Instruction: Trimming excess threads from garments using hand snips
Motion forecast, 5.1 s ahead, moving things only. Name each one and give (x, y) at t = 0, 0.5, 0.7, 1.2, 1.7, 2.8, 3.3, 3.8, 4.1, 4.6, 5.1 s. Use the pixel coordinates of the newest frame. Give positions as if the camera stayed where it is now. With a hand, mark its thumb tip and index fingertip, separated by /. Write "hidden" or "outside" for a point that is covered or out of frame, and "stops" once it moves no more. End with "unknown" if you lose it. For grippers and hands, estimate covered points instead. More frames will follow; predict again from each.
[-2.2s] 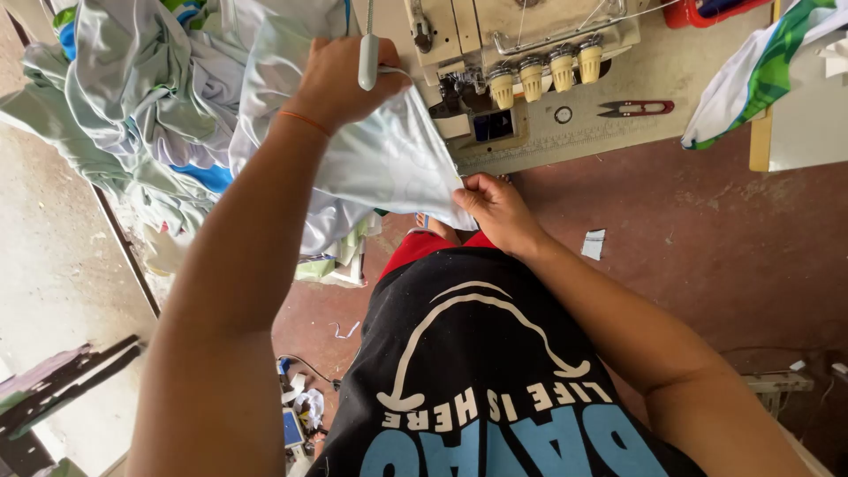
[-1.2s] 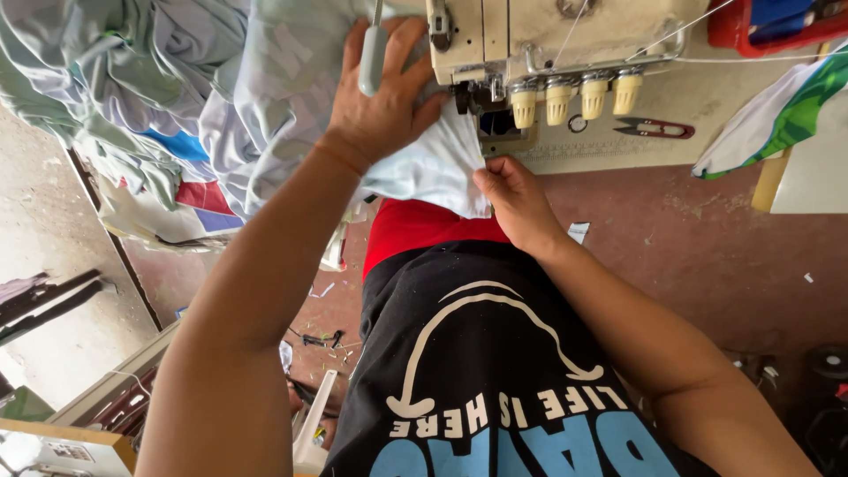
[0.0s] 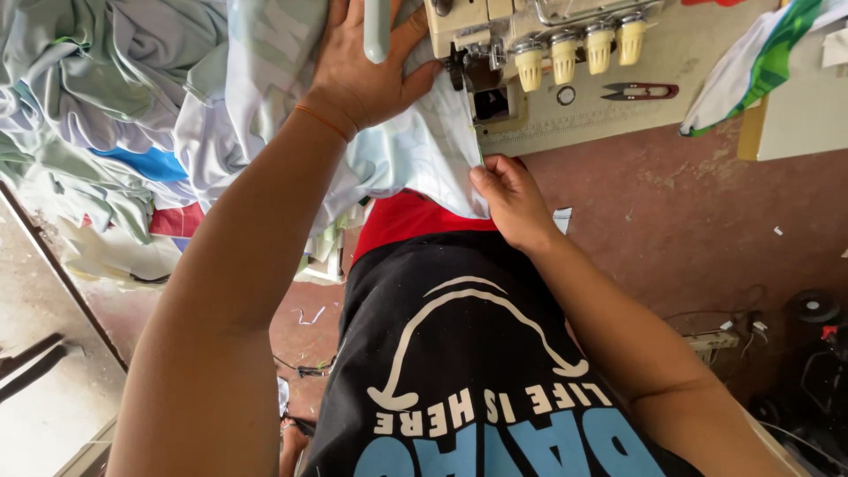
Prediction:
pale mint jersey with green trim: (338, 113) (355, 125) (351, 116) (348, 118) (351, 118) (343, 110) (323, 104) (309, 110) (311, 110) (310, 107) (302, 103)
left hand: (438, 60)/(437, 8) (439, 62)/(441, 12) (437, 68)/(444, 11) (435, 67)/(437, 10) (430, 38)/outside (405, 7)/outside (398, 33)/outside (417, 52)/outside (406, 42)/outside (421, 57)/outside (415, 57)/(390, 3)
right hand: (475, 171)/(476, 184) (479, 184)/(475, 191) (478, 189)/(478, 198) (478, 182)/(484, 199) (470, 171)/(472, 182) (460, 134)/(459, 147) (463, 133)/(469, 149) (467, 131)/(471, 145) (464, 130)/(468, 145) (463, 133)/(465, 143) (458, 131)/(467, 151)

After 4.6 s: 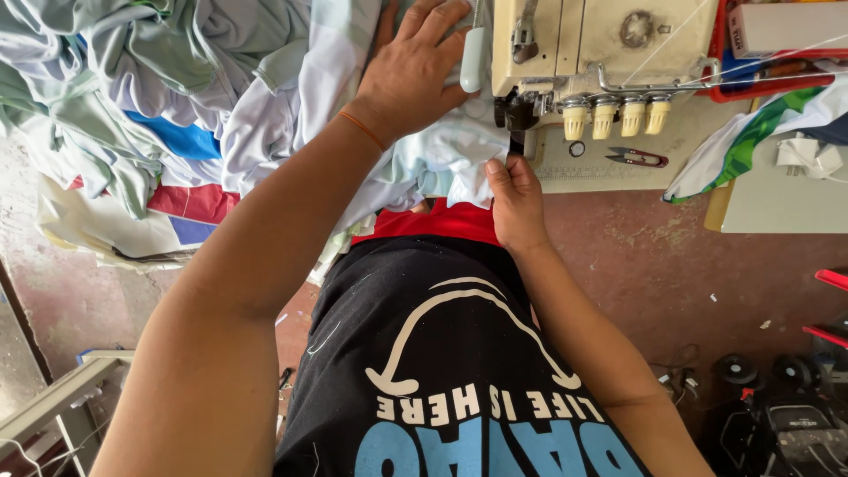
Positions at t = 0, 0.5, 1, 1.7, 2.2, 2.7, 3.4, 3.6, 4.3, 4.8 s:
pale mint jersey with green trim: (358, 113) (352, 107) (342, 116) (368, 116) (358, 118) (354, 105) (349, 114) (346, 121) (333, 138) (338, 135)
red-handled thread snips: (637, 158) (637, 158) (637, 158) (637, 158) (637, 158) (637, 158) (637, 158) (637, 158) (637, 158) (587, 154)
left hand: (474, 90)/(467, 35) (467, 88)/(457, 38) (441, 114)/(437, 99) (449, 65)/(440, 52) (462, 84)/(445, 46) (463, 50)/(450, 45) (378, 123)/(378, 127) (393, 170)/(394, 171) (417, 195)/(428, 188) (408, 170)/(398, 163)
right hand: (492, 163)/(492, 172) (491, 161)/(494, 180) (473, 170)/(478, 181) (476, 200)/(490, 218) (418, 164)/(409, 167) (413, 149)/(404, 159) (463, 197)/(469, 203) (492, 189)/(502, 194) (585, 160)/(596, 147) (614, 150)/(622, 139)

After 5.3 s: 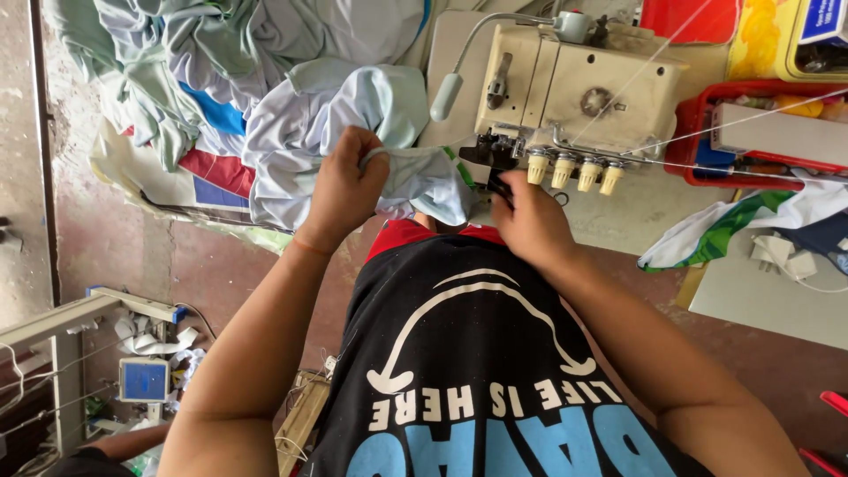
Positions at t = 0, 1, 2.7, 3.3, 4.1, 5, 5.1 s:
pale mint jersey with green trim: (351, 133) (328, 140) (323, 122) (311, 117) (331, 122) (316, 108) (290, 106)
red-handled thread snips: (500, 188) (480, 183) (480, 204) hidden hidden hidden hidden
left hand: (384, 157)/(378, 147) (357, 151)/(352, 137) (293, 1)/(295, 9) (304, 171)/(296, 179) (274, 68)/(272, 52) (240, 111)/(225, 100) (174, 50)/(194, 47)
right hand: (492, 201)/(500, 179) (469, 187)/(468, 170) (458, 201)/(469, 215) (488, 228)/(492, 224) (493, 222)/(504, 227) (480, 236)/(498, 234) (481, 231)/(495, 234)

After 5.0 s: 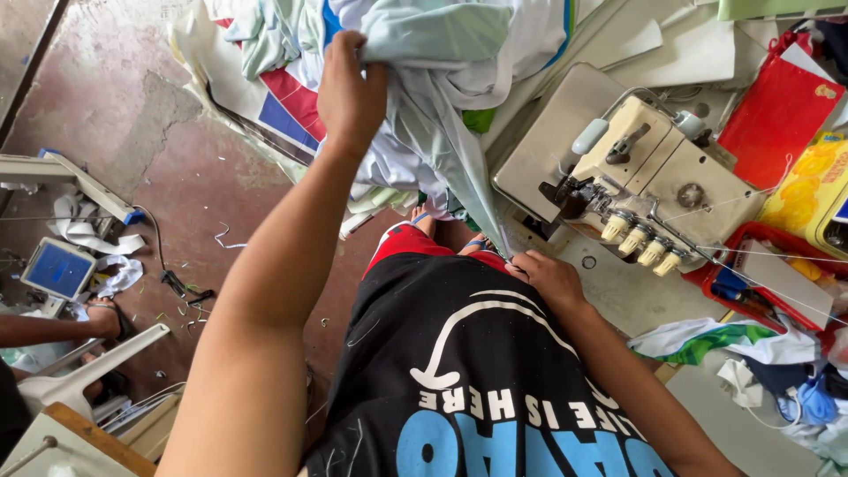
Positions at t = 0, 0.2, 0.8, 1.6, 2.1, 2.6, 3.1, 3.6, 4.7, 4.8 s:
pale mint jersey with green trim: (431, 93) (419, 81) (408, 96) (407, 114) (397, 123) (384, 126) (382, 126) (375, 130) (384, 133) (382, 132)
red-handled thread snips: hidden hidden hidden hidden hidden (464, 146) (467, 150) (473, 156) (451, 198) (451, 198)
left hand: (372, 64)/(363, 46) outside (374, 69)/(360, 63) (439, 148)/(439, 149) (432, 168)/(427, 152) (430, 169)/(426, 159) (435, 182)/(430, 174) (428, 188)/(429, 182) (439, 196)/(436, 185) (438, 194)/(435, 185)
right hand: (508, 268)/(524, 272) (514, 263)/(525, 271) (497, 266)/(509, 265) (485, 278)/(494, 272) (469, 209)/(468, 202) (437, 145)/(442, 156) (440, 148)/(445, 161) (446, 151)/(450, 164) (445, 204)/(448, 178) (445, 205)/(448, 179)

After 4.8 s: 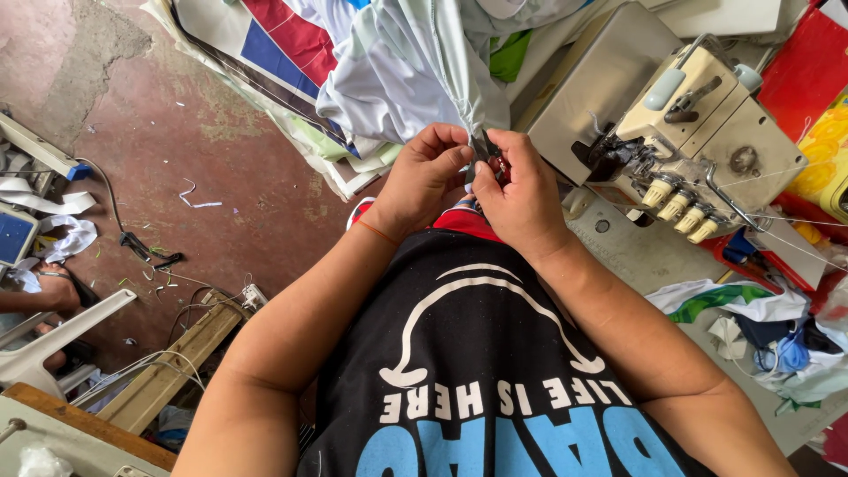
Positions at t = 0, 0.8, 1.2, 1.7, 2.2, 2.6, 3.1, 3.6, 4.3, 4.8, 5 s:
red-handled thread snips: (490, 155) (489, 155) (494, 148) (495, 156) (497, 156) (494, 153) (498, 114) (474, 148) (520, 122) (503, 137) (502, 142)
left hand: (477, 150)/(471, 139) (475, 146)/(472, 135) (478, 149)/(475, 138) (478, 150)/(475, 140) (482, 152)/(478, 142) (477, 151)/(474, 141) (471, 155)/(471, 143) (481, 138)/(478, 127) (479, 110)/(471, 117) (483, 141)/(475, 125) (485, 140)/(478, 128)
right hand: (482, 163)/(490, 133) (480, 156)/(479, 132) (489, 153)/(492, 128) (489, 161)/(492, 136) (491, 163)/(495, 138) (489, 163)/(493, 136) (482, 118)/(486, 115) (457, 147)/(474, 126) (510, 128)/(517, 109) (493, 150)/(505, 116) (498, 155)/(506, 122)

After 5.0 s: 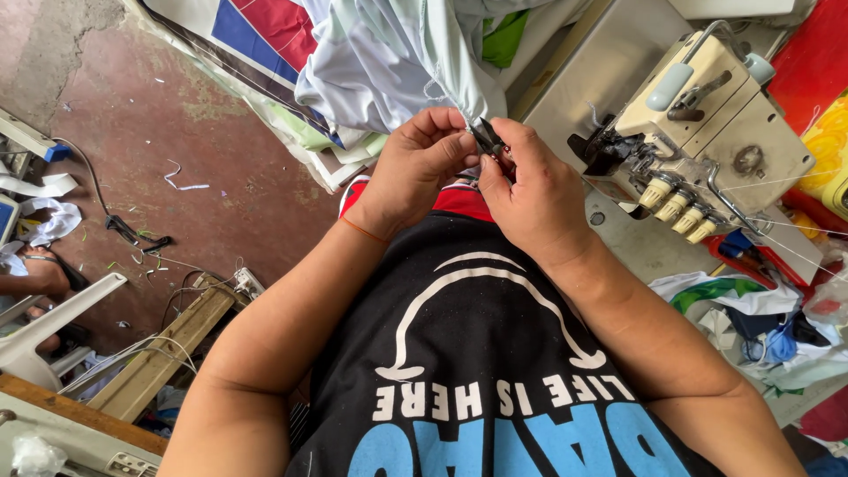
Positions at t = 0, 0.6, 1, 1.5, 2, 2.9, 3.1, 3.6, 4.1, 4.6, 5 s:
red-handled thread snips: (492, 142) (493, 141) (494, 140) (495, 142) (489, 141) (488, 154) (486, 153) (493, 151) (489, 161) (489, 151) (487, 153)
left hand: (474, 138)/(467, 123) (478, 141)/(473, 125) (483, 136)/(475, 126) (482, 137)/(476, 128) (478, 144)/(472, 135) (474, 152)/(468, 141) (475, 158)/(469, 148) (476, 162)/(472, 143) (476, 150)/(471, 142) (478, 148)/(472, 142) (472, 144)/(467, 138)
right hand: (487, 155)/(496, 121) (489, 156)/(500, 120) (490, 150)/(497, 118) (490, 151)/(494, 122) (487, 153)/(490, 125) (485, 166)/(491, 142) stops

